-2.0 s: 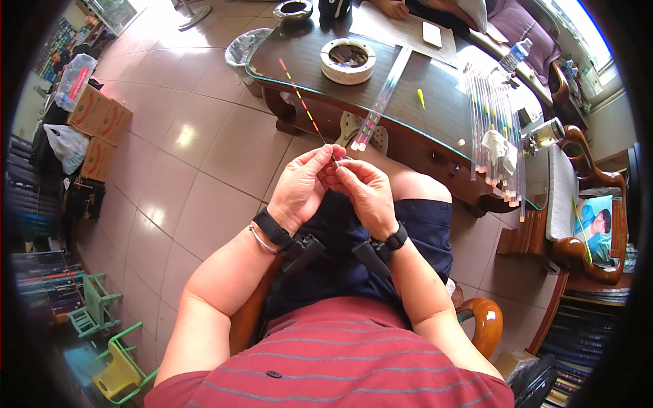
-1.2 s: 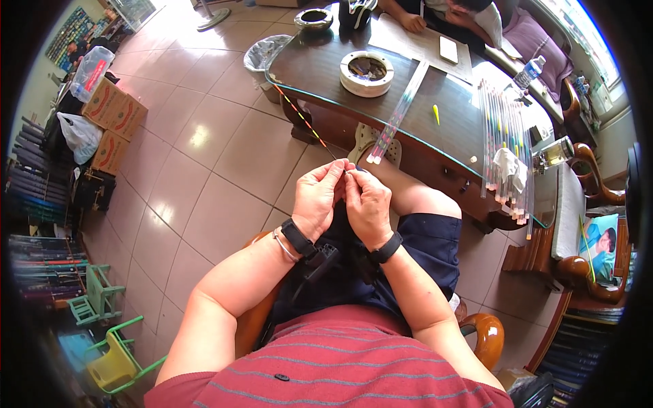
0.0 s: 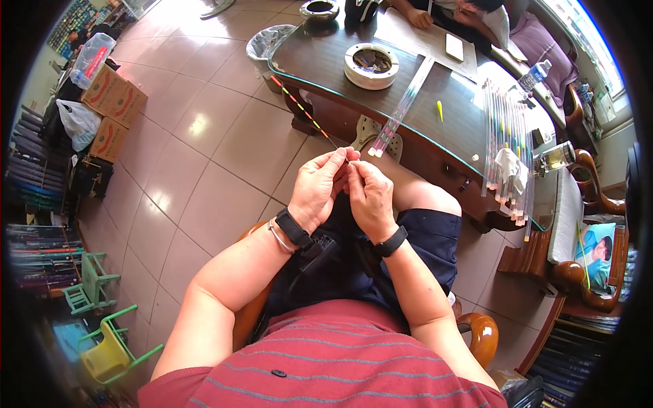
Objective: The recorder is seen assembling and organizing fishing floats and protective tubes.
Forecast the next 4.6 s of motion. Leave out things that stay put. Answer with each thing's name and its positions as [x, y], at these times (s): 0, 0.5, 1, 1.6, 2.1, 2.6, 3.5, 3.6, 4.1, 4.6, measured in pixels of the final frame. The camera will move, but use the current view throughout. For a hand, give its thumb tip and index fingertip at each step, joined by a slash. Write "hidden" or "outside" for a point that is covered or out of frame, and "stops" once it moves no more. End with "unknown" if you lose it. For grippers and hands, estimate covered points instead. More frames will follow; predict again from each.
striped float antenna: [305, 113] [307, 116] [310, 115] [308, 111] [309, 109] [311, 110] [311, 108] [311, 107] [327, 105] [339, 103]

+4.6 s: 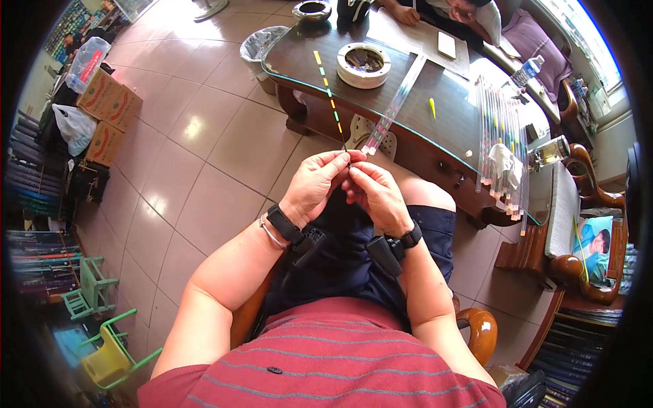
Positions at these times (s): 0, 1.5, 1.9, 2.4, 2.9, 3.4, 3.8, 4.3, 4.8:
striped float antenna: [332, 102] [332, 102] [333, 99] [325, 104] [338, 102] [322, 105] [323, 107] [324, 104] [343, 110]

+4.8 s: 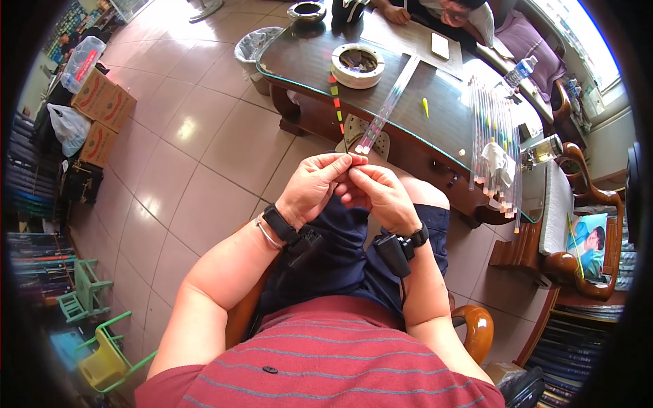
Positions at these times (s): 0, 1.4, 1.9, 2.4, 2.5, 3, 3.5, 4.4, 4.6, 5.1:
striped float antenna: [338, 108] [318, 107] [321, 107] [322, 105] [321, 105] [319, 106] [302, 109] [308, 109] stops
yellow float body with thin stem: [425, 106] [425, 106] [425, 106] [425, 106] [425, 106] [426, 106] [411, 114] [352, 168] stops
left hand: [344, 157]/[358, 158] [340, 160]/[348, 159] [342, 159]/[349, 159] [344, 160]/[352, 159] [343, 159]/[351, 159] [341, 159]/[349, 158] [328, 143]/[339, 141] [332, 145]/[345, 143] stops
right hand: [356, 167]/[341, 180] [442, 137]/[450, 140] [470, 145]/[470, 143] [456, 132]/[457, 129] [439, 126]/[443, 125] [430, 115]/[435, 114] [413, 137]/[415, 121] [361, 183]/[359, 177] stops

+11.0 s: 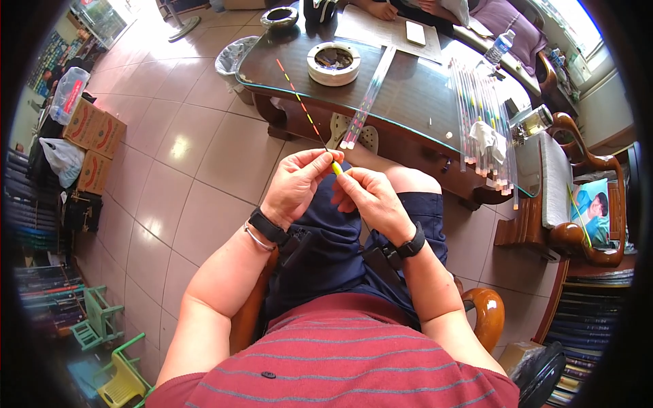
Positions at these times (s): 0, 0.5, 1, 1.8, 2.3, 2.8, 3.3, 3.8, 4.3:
striped float antenna: [303, 106] [308, 104] [300, 107] [308, 108] [308, 117] [305, 117] [310, 113] [299, 107] [317, 97]
yellow float body with thin stem: [338, 169] [338, 170] [336, 171] [336, 174] [333, 177] [332, 179] [339, 182] [343, 180] [352, 164]
clear protective tube: hidden hidden hidden hidden hidden hidden [462, 117] [238, 118] [252, 105]
left hand: [324, 154]/[335, 152] [325, 156]/[337, 153] [323, 154]/[334, 154] [323, 156]/[335, 158] [321, 154]/[331, 156] [319, 155]/[330, 158] [327, 159]/[337, 160] [326, 160]/[334, 158] [325, 156]/[332, 139]
right hand: [338, 178]/[336, 189] [339, 183]/[339, 189] [337, 184]/[343, 190] [338, 181]/[331, 194] [418, 149]/[414, 152] [463, 164]/[457, 171] [472, 164]/[464, 162] [361, 166]/[347, 171] [360, 160]/[346, 164]

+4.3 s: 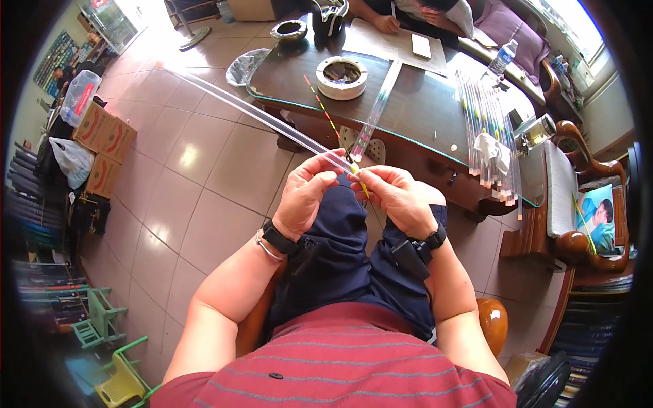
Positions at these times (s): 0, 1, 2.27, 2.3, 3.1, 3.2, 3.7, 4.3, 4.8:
striped float antenna: [325, 112] [378, 170] [306, 156] [295, 152] [288, 151] [280, 147] [290, 151] [253, 150] [234, 151]
yellow float body with thin stem: [359, 176] [454, 199] [381, 173] [375, 171] [363, 158] [360, 147] [369, 155] [328, 155] [303, 153]
clear protective tube: [263, 118] [265, 144] [266, 141] [265, 143] [259, 151] [251, 148] [258, 150] [265, 149] [264, 151]
left hand: [333, 169]/[340, 152] [289, 145]/[301, 145] [314, 153]/[326, 148] [315, 154]/[327, 149] [310, 154]/[321, 146] [298, 149]/[309, 141] [304, 151]/[315, 143] [317, 156]/[330, 148] [312, 155]/[323, 147]
right hand: [366, 173]/[353, 176] [453, 208]/[447, 192] [392, 184]/[390, 171] [387, 183]/[384, 168] [461, 170]/[467, 152] [473, 172]/[489, 158] [433, 159]/[422, 151] [381, 157]/[370, 150] [403, 160]/[399, 159]

